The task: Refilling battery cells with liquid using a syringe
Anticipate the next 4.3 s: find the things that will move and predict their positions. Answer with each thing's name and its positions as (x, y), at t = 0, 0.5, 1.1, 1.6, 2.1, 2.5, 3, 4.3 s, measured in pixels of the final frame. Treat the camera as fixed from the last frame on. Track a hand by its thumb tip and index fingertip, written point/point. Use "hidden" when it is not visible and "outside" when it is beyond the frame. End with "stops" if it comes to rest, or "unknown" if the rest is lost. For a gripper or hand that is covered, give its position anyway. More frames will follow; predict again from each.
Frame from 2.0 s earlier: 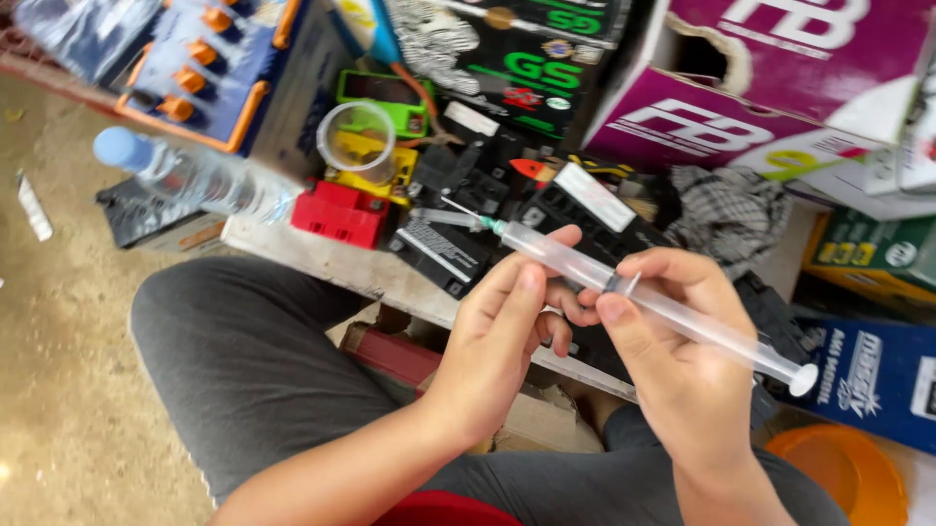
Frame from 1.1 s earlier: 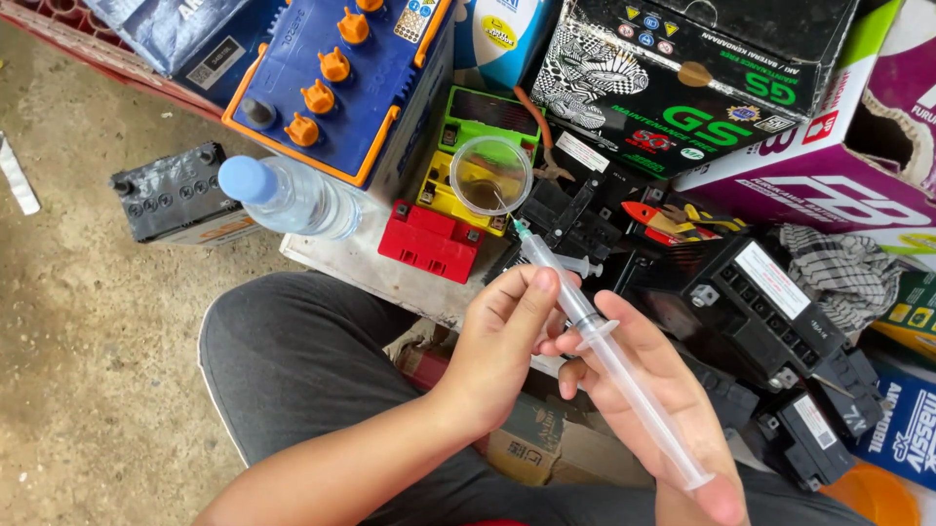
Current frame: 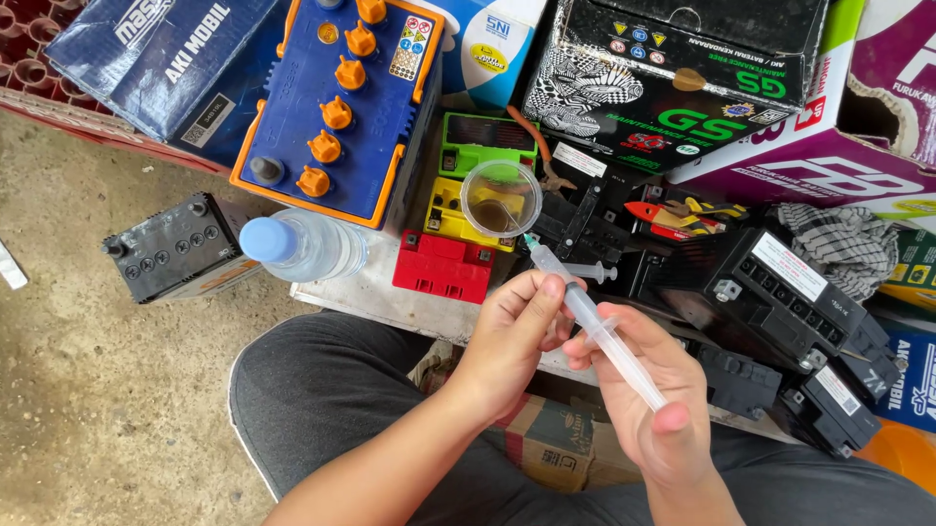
large clear syringe with green needle hub: (582, 307) (573, 304) (571, 306) (935, 398) outside outside outside outside
black motorcycle battery with open cells and white label: (763, 295) (763, 295) (763, 295) (763, 295) (763, 295) (773, 314) (766, 314) (782, 315)
left hand: (558, 282)/(583, 294) (553, 285)/(574, 299) (552, 291)/(574, 295) (689, 425)/(673, 372) (861, 418)/(798, 309) (790, 389)/(820, 276) (730, 382)/(806, 253) (719, 377)/(803, 253)
right hand: (678, 417)/(605, 310) (623, 373)/(596, 320) (593, 372)/(601, 310) outside outside outside outside outside

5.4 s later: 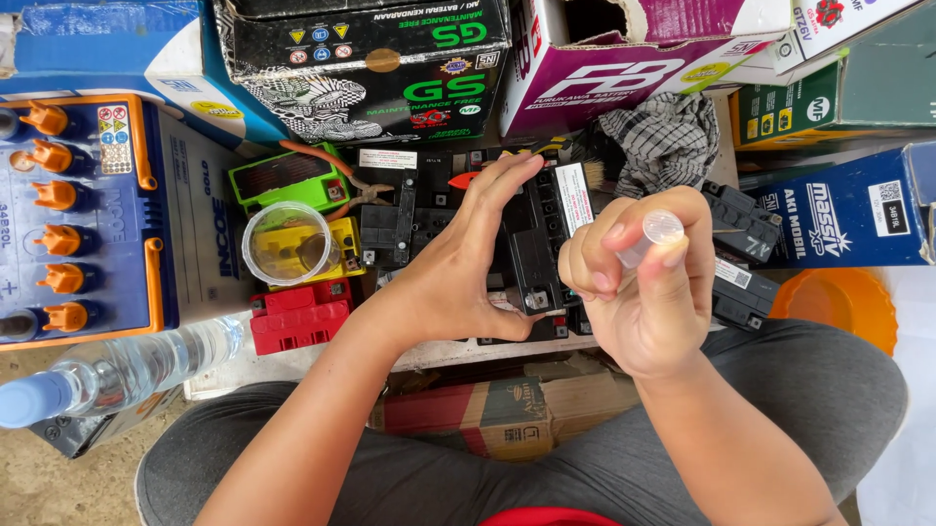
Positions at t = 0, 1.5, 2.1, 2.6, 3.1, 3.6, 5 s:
large clear syringe with green needle hub: (641, 245) (654, 278) (621, 280) (617, 259) (626, 256) (642, 250) (638, 270)
left hand: (526, 324)/(534, 165) (530, 266)/(577, 211) (600, 309)/(621, 263) (597, 299)/(615, 251) (595, 305)/(615, 252) (597, 306)/(618, 260) (599, 316)/(618, 239)
right hand: (666, 242)/(621, 246) (667, 284)/(618, 292) (649, 282)/(611, 255) (653, 232)/(622, 205) (664, 228)/(636, 196) (719, 195)/(677, 170) (617, 295)/(613, 248)

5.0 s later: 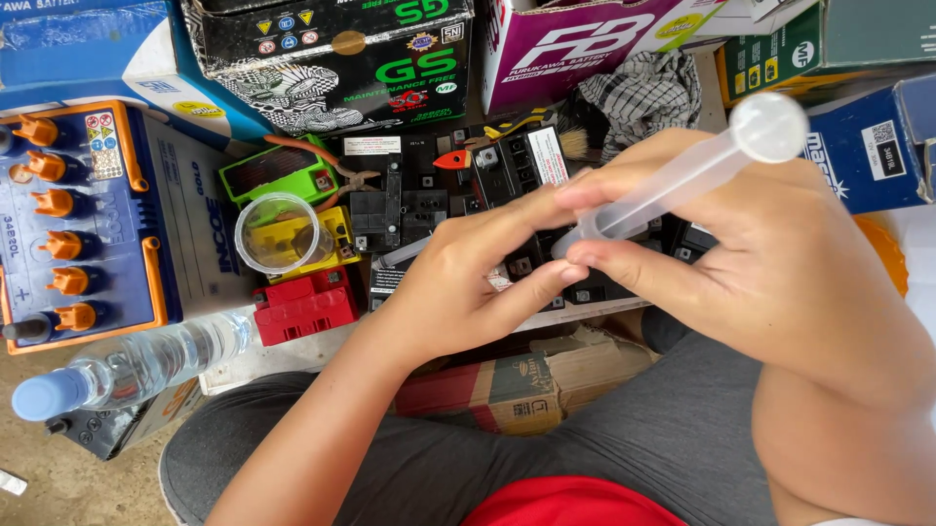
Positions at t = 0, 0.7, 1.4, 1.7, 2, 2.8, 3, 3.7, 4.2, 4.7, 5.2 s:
large clear syringe with green needle hub: (607, 224) (521, 264) (362, 290) (354, 285) (354, 280) (365, 270) (361, 270) (374, 264) (713, 234) (748, 224) (699, 218)
left hand: (576, 274)/(587, 196) (446, 304)/(477, 279) (331, 259)/(381, 257) (322, 259)/(372, 260) (323, 259)/(367, 254) (311, 262)/(368, 255) (308, 263)/(364, 254) (310, 264)/(387, 247) (421, 374)/(461, 373) (518, 299)/(516, 265) (528, 291)/(531, 260)
right hand: (585, 249)/(578, 203) (528, 265)/(550, 244) (468, 400)/(369, 272) (444, 367)/(366, 268) (434, 334)/(370, 264) (422, 278)/(399, 251) (412, 271)/(397, 256) (417, 294)/(429, 241) (855, 287)/(815, 220) (871, 202)/(851, 137) (798, 192)/(778, 140)

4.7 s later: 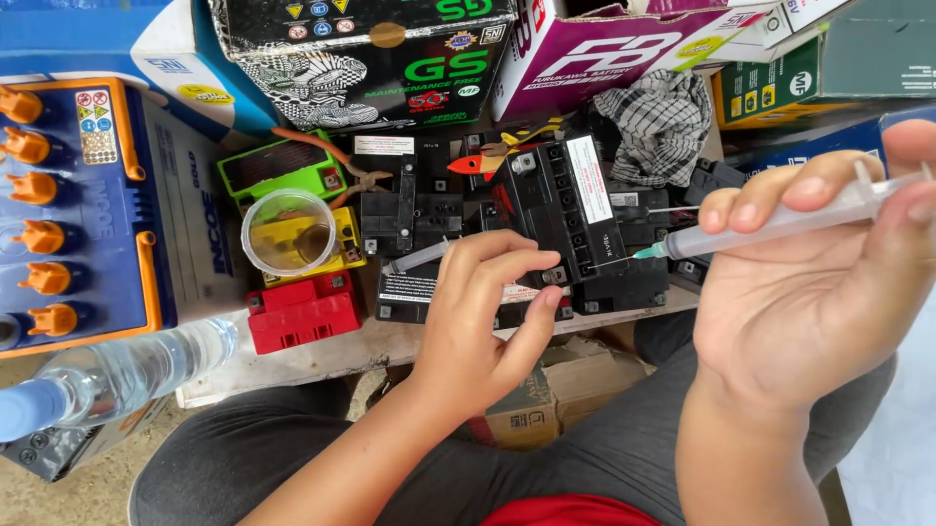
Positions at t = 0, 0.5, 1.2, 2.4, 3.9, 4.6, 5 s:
large clear syringe with green needle hub: (790, 219) (747, 212) (652, 217) (671, 209) (681, 206) (701, 194) (642, 203)
left hand: (550, 291)/(551, 256) (556, 286)/(564, 252) (553, 281)/(562, 249) (554, 281)/(562, 246) (554, 284)/(563, 246) (559, 281)/(566, 242) (595, 250)/(617, 195)
right hand: (924, 197)/(893, 138) (859, 185)/(826, 138) (700, 213)/(650, 162) (724, 206)/(684, 171) (732, 187)/(660, 209) (769, 169)/(670, 209) (709, 175)/(623, 179)

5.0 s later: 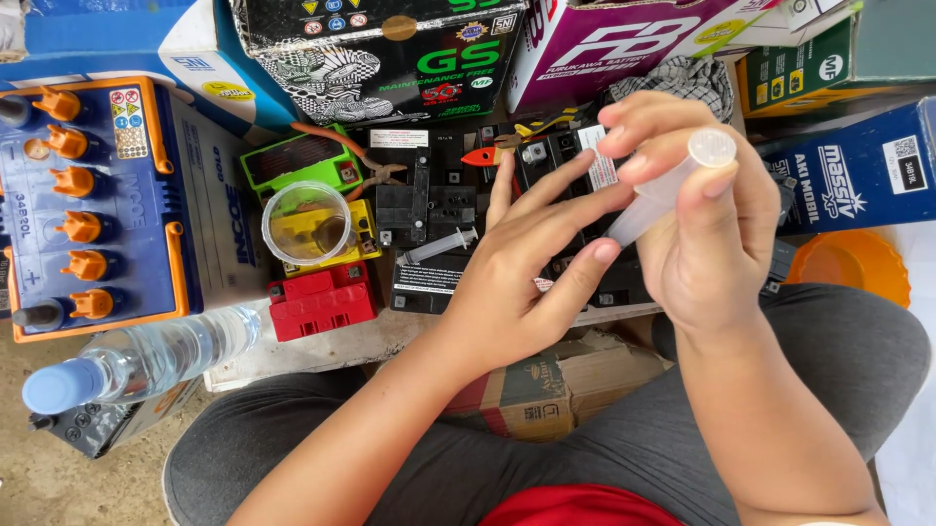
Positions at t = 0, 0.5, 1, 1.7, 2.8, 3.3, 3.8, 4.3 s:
large clear syringe with green needle hub: (651, 205) (660, 201) (675, 191) (686, 193) (631, 248) (433, 269) (414, 273) (419, 267)
left hand: (606, 250)/(629, 195) (626, 253)/(649, 203) (632, 245)/(651, 204) (632, 248)/(651, 205) (530, 334)/(548, 283) (378, 250)/(425, 244) (382, 238)/(426, 248) (372, 238)/(427, 242)
right hand: (719, 177)/(633, 179) (714, 171)/(645, 169) (731, 143)/(678, 131) (862, 62)/(792, 56) (639, 251)/(651, 221) (498, 368)/(461, 241) (526, 368)/(426, 258) (496, 322)/(440, 249)

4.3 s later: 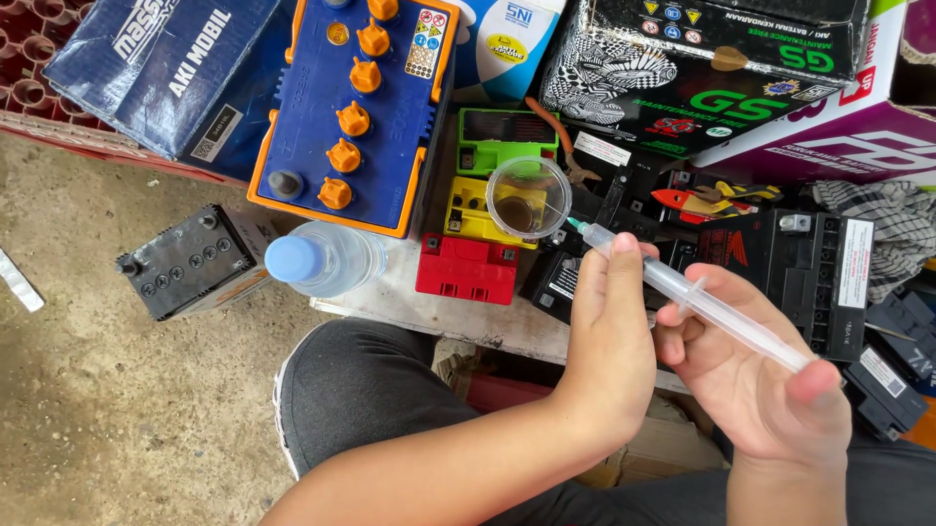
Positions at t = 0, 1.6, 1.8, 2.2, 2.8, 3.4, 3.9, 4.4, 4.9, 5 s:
large clear syringe with green needle hub: (673, 285) outside outside outside outside outside outside outside outside outside
left hand: (622, 239)/(659, 262) (833, 426)/(823, 406) (821, 393)/(833, 354) (814, 364)/(847, 318) (818, 362)/(852, 312) stops
right hand: (832, 376)/(694, 276) outside outside outside outside outside outside outside outside outside

